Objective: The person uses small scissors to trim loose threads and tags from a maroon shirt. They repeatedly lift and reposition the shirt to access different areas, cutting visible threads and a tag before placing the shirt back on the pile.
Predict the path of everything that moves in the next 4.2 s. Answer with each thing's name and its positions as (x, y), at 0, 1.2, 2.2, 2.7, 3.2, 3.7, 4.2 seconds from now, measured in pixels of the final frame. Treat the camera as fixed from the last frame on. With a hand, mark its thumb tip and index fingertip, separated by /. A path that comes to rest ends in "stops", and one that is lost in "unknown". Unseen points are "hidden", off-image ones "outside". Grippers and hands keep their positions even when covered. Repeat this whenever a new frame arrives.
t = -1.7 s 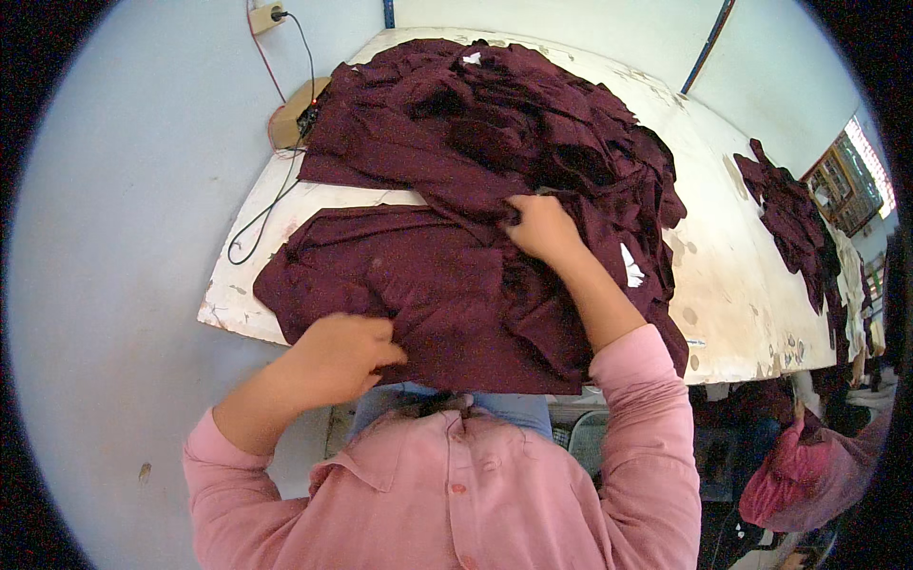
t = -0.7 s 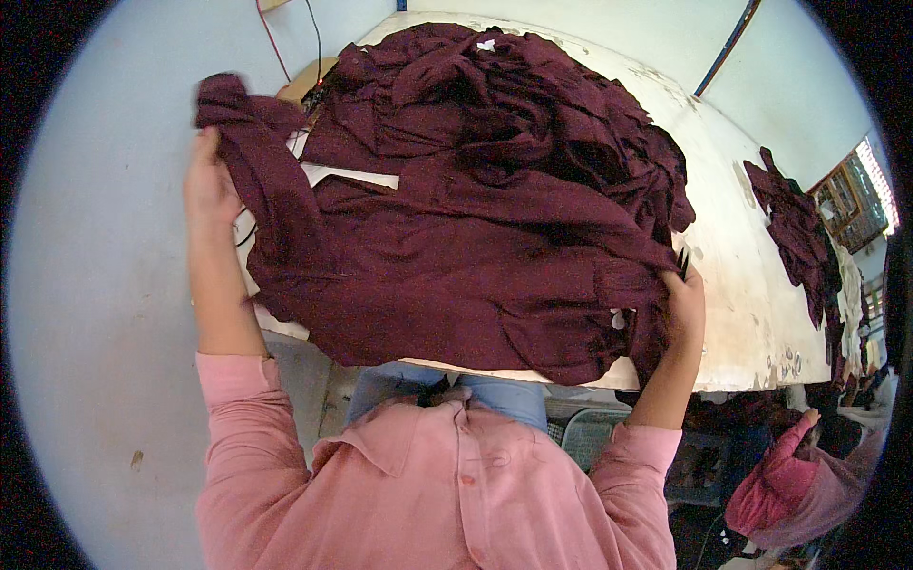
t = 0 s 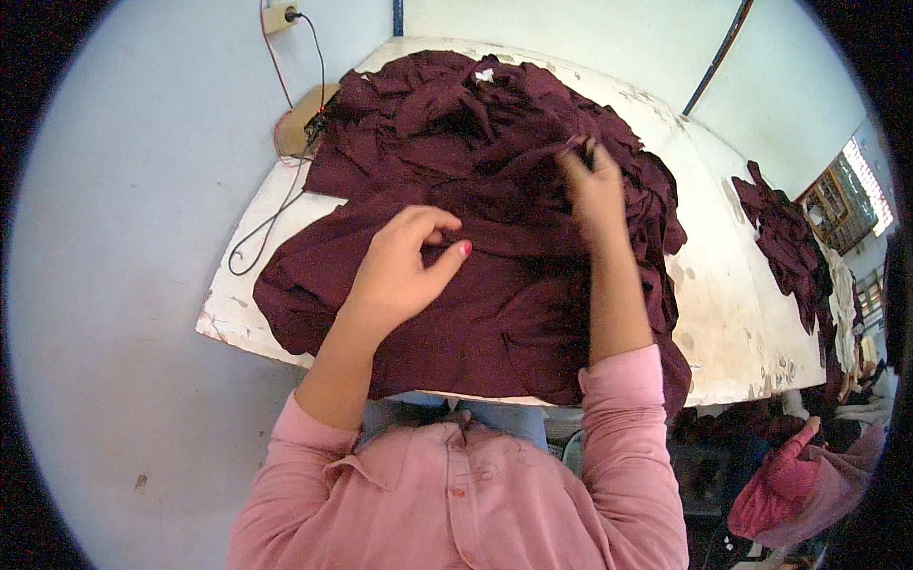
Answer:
maroon shirt: (478, 306) (482, 302) (465, 287) (462, 284) (468, 284) (468, 287) (479, 285)
small thread scissors with yellow handle: (586, 152) (533, 326) (487, 305) (482, 302) (488, 307) (518, 328) (552, 321)
left hand: (465, 255)/(454, 223) (462, 298)/(438, 246) (453, 294)/(462, 300) (462, 306)/(465, 303) (469, 308)/(469, 303) (465, 315)/(468, 308) (466, 312)/(460, 292)
right hand: (559, 151)/(560, 146) (494, 328)/(489, 306) (488, 314)/(489, 277) (490, 313)/(485, 283) (491, 319)/(488, 286) (496, 325)/(504, 280) (518, 312)/(525, 293)

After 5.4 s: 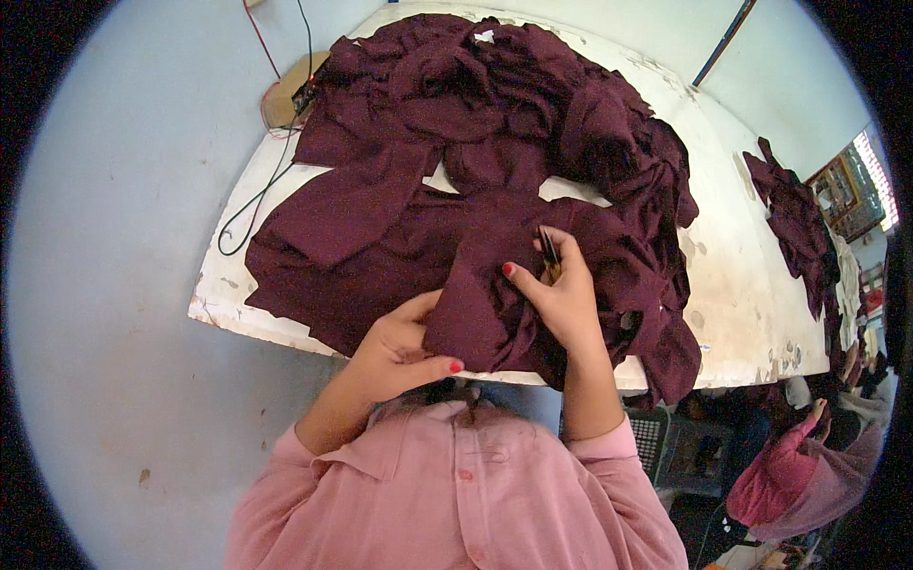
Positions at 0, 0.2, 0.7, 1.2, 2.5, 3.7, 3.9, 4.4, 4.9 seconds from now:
small thread scissors with yellow handle: (551, 258) (550, 275) (540, 288) (577, 278) (570, 278) (548, 294) (551, 286) (500, 328) (553, 291)
left hand: (456, 364)/(468, 339) (423, 334)/(420, 293) (464, 258)/(476, 256) (475, 288)/(477, 270) (432, 310)/(439, 268) (417, 256)/(455, 241) (438, 260)/(468, 248) (411, 246)/(471, 253) (408, 248)/(432, 226)
right hand: (513, 262)/(535, 238) (508, 278)/(518, 277) (531, 300)/(543, 235) (537, 272)/(537, 257) (528, 277)/(538, 243) (510, 279)/(506, 288) (516, 271)/(523, 266) (484, 321)/(479, 305) (507, 283)/(522, 270)

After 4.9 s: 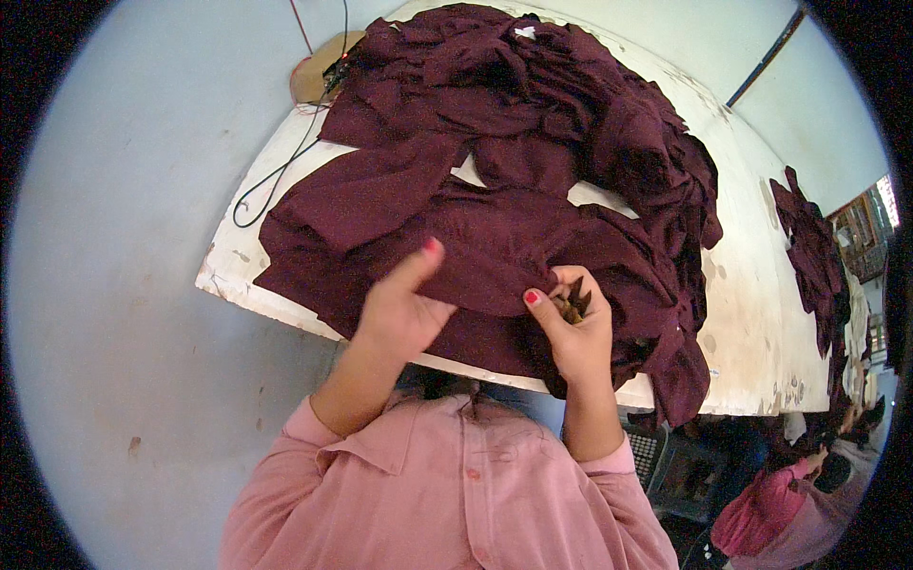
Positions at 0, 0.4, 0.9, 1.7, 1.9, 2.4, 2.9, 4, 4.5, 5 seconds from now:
maroon shirt: (485, 274) (484, 277) (493, 256) (504, 274) (506, 274) (517, 277) (517, 254) stops
small thread scissors with yellow handle: (573, 305) (585, 318) (565, 318) (601, 320) (617, 311) (620, 299) (653, 272) (571, 310) (555, 285) (538, 287)
left hand: (430, 244)/(457, 224) (464, 277)/(461, 248) (492, 319)/(505, 267) (442, 228)/(460, 215) (448, 245)/(465, 217) (496, 273)/(519, 217) (521, 325)/(531, 287) (517, 296)/(519, 286) (505, 283)/(503, 275) (512, 288)/(514, 281)
right hand: (528, 291)/(544, 279) (550, 289)/(572, 274) (528, 296)/(542, 269) (575, 301)/(589, 293) (593, 289)/(604, 294) (590, 283)/(600, 278) (623, 251)/(623, 245) (531, 299)/(529, 296) (550, 300)/(559, 257) (546, 304)/(548, 269)

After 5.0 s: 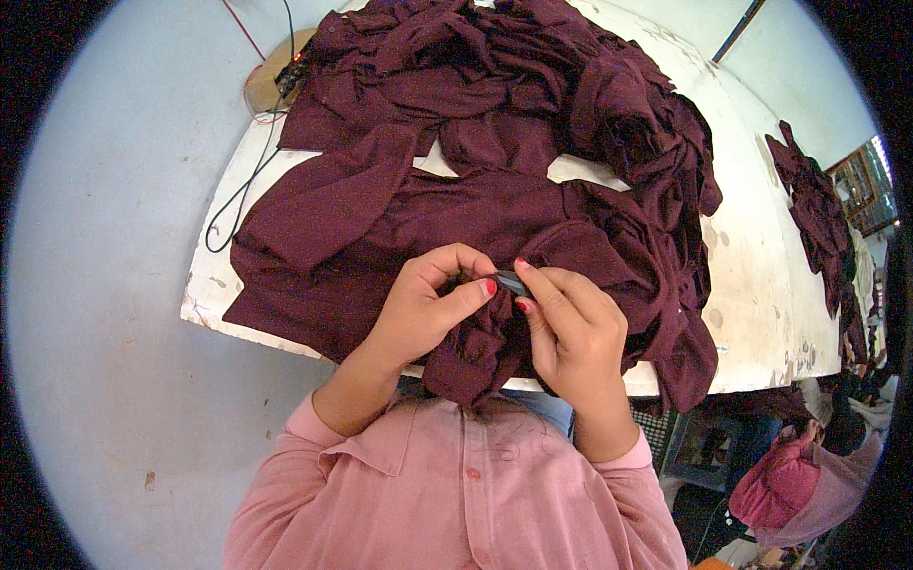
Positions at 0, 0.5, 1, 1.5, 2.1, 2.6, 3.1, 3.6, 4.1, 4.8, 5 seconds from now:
maroon shirt: (485, 245) (482, 247) (482, 247) (482, 255) (490, 270) (491, 266) (480, 255) (478, 250) (481, 266) (478, 275) (479, 274)
small thread scissors with yellow handle: (515, 285) (514, 287) (526, 288) (505, 344) (561, 306) (543, 302) (503, 315) (503, 313) (580, 291) (658, 267) (656, 267)
left hand: (488, 286)/(490, 278) (491, 288)/(492, 278) (491, 289)/(492, 281) (477, 301)/(482, 297) (480, 313)/(477, 304) (467, 301)/(467, 297) (480, 316)/(479, 309) (483, 317)/(483, 310) (458, 303)/(459, 292) (475, 328)/(437, 308) (490, 344)/(479, 344)
right hand: (527, 301)/(524, 264) (526, 302)/(522, 267) (526, 304)/(528, 270) (506, 338)/(508, 316) (522, 288)/(532, 262) (512, 314)/(530, 271) (507, 330)/(508, 299) (510, 327)/(505, 301) (539, 283)/(577, 247) (625, 249)/(630, 231) (622, 253)/(625, 235)

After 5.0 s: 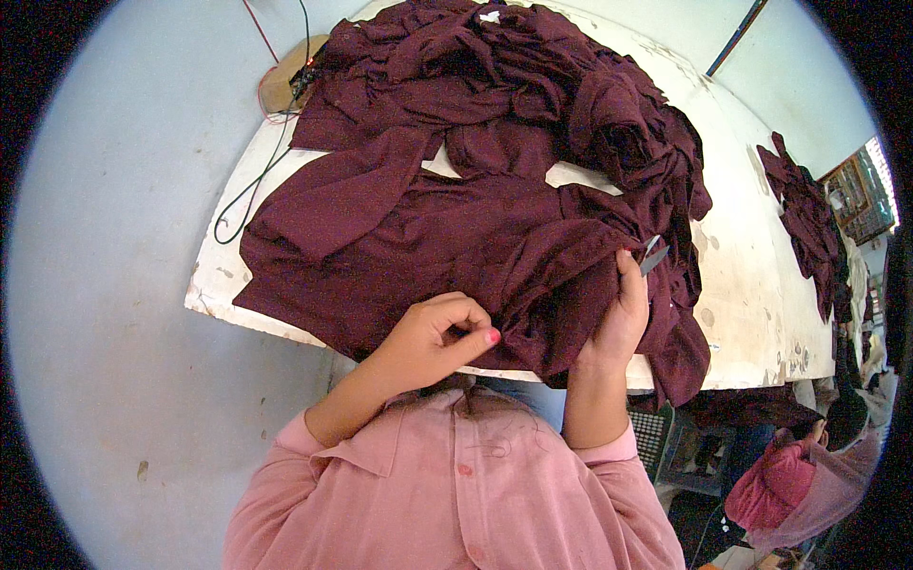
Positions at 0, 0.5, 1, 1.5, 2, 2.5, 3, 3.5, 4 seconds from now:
maroon shirt: (482, 268) (486, 267) (498, 269) (486, 270) (482, 271) (484, 265) (483, 248) stops
small thread scissors with yellow handle: (648, 262) (649, 274) (553, 353) (611, 296) (609, 277) (587, 278) (496, 351) (517, 345) (524, 317)
left hand: (492, 334)/(481, 334) (498, 333)/(486, 317) (479, 316)/(463, 310) (446, 283)/(452, 251) (444, 254)/(414, 216) (425, 267)/(413, 210) (452, 270)/(443, 252) (475, 288)/(484, 271) (479, 299)/(484, 280)
right hand: (616, 249)/(619, 233) (619, 257)/(630, 240) (532, 304)/(549, 281) (570, 279)/(595, 258) (564, 260)/(584, 240) (566, 252)/(560, 245) (498, 319)/(483, 291) (505, 311)/(493, 289) (507, 298)/(501, 273)

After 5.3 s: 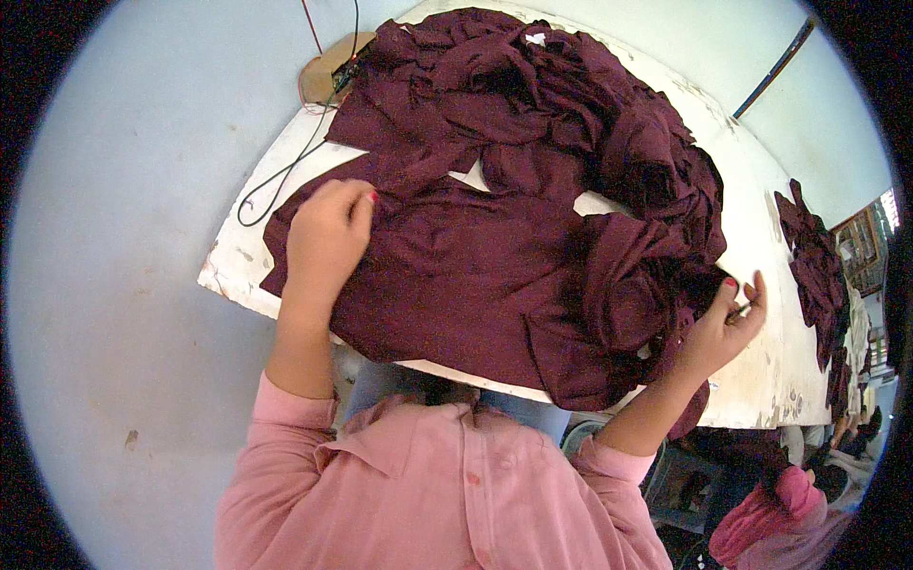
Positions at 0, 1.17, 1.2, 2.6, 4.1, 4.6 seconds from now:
maroon shirt: (485, 282) (511, 285) (513, 284) (518, 301) (509, 293) (521, 299)
small thread scissors with yellow handle: (740, 309) (646, 310) (643, 298) (539, 273) (618, 306) (609, 302)
left hand: (372, 202)/(365, 170) (500, 298)/(501, 233) (493, 280)/(490, 223) (519, 283)/(502, 239) (482, 240)/(495, 221) (518, 274)/(515, 250)
right hand: (726, 278)/(750, 272) (604, 317)/(585, 257) (602, 300)/(590, 250) (547, 289)/(552, 252) (619, 311)/(616, 288) (574, 283)/(608, 235)

